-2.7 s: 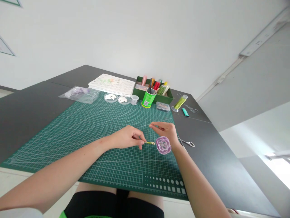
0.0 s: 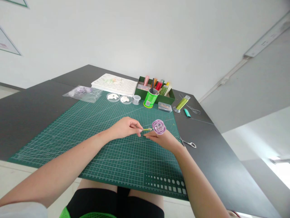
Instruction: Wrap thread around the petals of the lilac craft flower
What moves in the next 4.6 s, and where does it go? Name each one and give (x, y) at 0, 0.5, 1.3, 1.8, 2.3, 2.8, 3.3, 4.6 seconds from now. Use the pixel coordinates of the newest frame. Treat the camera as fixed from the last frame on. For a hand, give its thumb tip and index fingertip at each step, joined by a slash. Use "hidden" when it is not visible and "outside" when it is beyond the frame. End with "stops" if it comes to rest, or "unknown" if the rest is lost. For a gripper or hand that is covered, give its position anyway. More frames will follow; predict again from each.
lilac craft flower with green stem: (159, 127) (154, 113) (154, 112) (154, 114) (158, 141) (162, 157) (160, 120) (156, 137)
thin green thread: (144, 134) (141, 132) (142, 124) (143, 128) (148, 130) (149, 125) (146, 127) (147, 130)
left hand: (143, 132)/(143, 133) (140, 122)/(143, 120) (142, 123)/(145, 120) (141, 123)/(143, 121) (141, 137)/(143, 139) (144, 145)/(146, 149) (144, 125)/(145, 127) (139, 132)/(143, 134)
right hand: (148, 137)/(144, 136) (144, 134)/(140, 135) (144, 129)/(140, 118) (147, 131)/(142, 133) (154, 132)/(147, 132) (153, 123)/(150, 124) (148, 127)/(147, 129) (153, 130)/(147, 131)

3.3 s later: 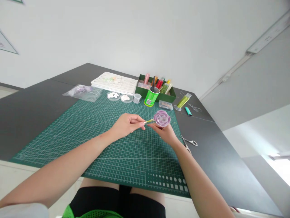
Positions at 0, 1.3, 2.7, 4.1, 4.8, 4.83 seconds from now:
lilac craft flower with green stem: (162, 119) (157, 135) (158, 115) (155, 113) (163, 147) (163, 147)
left hand: (145, 124)/(146, 126) (140, 131)/(144, 133) (142, 121)/(145, 120) (140, 121)/(143, 119) (145, 139)/(148, 142) (145, 139)/(148, 142)
right hand: (149, 126)/(148, 128) (154, 128)/(148, 130) (151, 127)/(144, 130) (150, 132)/(143, 130) (156, 125)/(150, 123) (156, 125)/(150, 123)

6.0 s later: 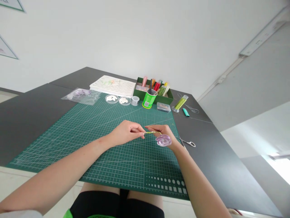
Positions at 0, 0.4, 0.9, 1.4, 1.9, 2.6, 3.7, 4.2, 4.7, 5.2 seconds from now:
lilac craft flower with green stem: (163, 140) (158, 124) (154, 118) (155, 141) (158, 150) (162, 129) (151, 109) (152, 111) (150, 112) (155, 125)
thin green thread: (145, 128) (142, 132) (143, 138) (148, 128) (149, 123) (146, 126) (160, 112) (141, 125) (144, 127) (146, 129)
left hand: (143, 135)/(145, 136) (138, 123)/(141, 123) (136, 120)/(139, 120) (139, 132)/(141, 135) (143, 138)/(144, 140) (142, 127)/(143, 129) (140, 121)/(143, 119) (140, 122)/(143, 120) (138, 122)/(140, 120) (139, 129)/(137, 132)
right hand: (148, 130)/(144, 129) (145, 136)/(141, 137) (149, 143)/(145, 145) (155, 129)/(148, 128) (153, 123)/(148, 121) (148, 127)/(143, 127) (162, 119)/(161, 111) (143, 127)/(141, 127) (146, 130)/(143, 134) (148, 130)/(144, 132)

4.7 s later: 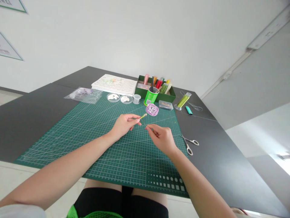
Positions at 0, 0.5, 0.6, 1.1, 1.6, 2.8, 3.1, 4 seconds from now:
lilac craft flower with green stem: (152, 110) (156, 123) (146, 128) (162, 157) (165, 142) (153, 114) (147, 133) (163, 153)
thin green thread: (145, 125) (147, 127) (148, 127) (150, 130) (149, 128) (148, 126) (149, 128) (148, 129)
left hand: (140, 120)/(141, 118) (140, 127)/(139, 130) (140, 130)/(139, 133) (144, 146)/(143, 149) (147, 138)/(145, 138) (140, 123)/(139, 125) (142, 135)/(140, 136) (145, 146)/(142, 148)

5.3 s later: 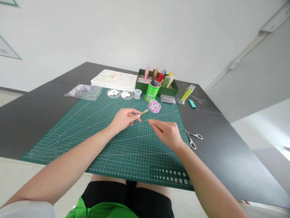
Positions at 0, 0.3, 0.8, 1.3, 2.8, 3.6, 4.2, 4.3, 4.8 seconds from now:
lilac craft flower with green stem: (154, 107) (145, 126) (161, 146) (164, 147) (157, 113) (162, 142) (168, 140) (167, 130) (153, 103)
thin green thread: (147, 120) (148, 124) (149, 127) (150, 124) (147, 125) (151, 123) (150, 122) (150, 122) (148, 123)
left hand: (141, 116)/(142, 115) (142, 128)/(144, 128) (145, 138)/(147, 138) (146, 138)/(146, 140) (142, 119)/(143, 118) (144, 134)/(148, 136) (149, 135)/(148, 135) (149, 130)/(147, 130) (142, 116)/(143, 114)
right hand: (152, 124)/(147, 123) (151, 125)/(149, 129) (151, 124)/(149, 127) (151, 122)/(151, 125) (153, 126)/(150, 129) (153, 120)/(153, 123) (152, 120)/(150, 123) (151, 121)/(151, 123) (150, 123)/(149, 126)

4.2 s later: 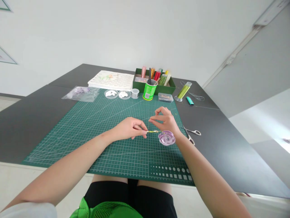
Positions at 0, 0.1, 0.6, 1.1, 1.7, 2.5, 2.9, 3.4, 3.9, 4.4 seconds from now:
lilac craft flower with green stem: (166, 137) (165, 128) (151, 102) (155, 113) (159, 139) (162, 149) (165, 145) (158, 110) (153, 105) (151, 104)
left hand: (147, 134)/(147, 134) (147, 129)/(145, 129) (140, 115)/(142, 113) (140, 121)/(141, 120) (141, 133)/(142, 136) (145, 139)/(145, 141) (146, 134)/(148, 136) (143, 118)/(146, 114) (139, 114)/(142, 112) (138, 114)/(141, 112)
right hand: (150, 119)/(149, 121) (149, 119)/(149, 122) (149, 122)/(147, 125) (148, 124)/(148, 128) (149, 122)/(149, 126) (148, 124)/(147, 125) (147, 123)/(148, 125) (148, 123)/(147, 124) (147, 123)/(145, 126) (149, 122)/(147, 126)

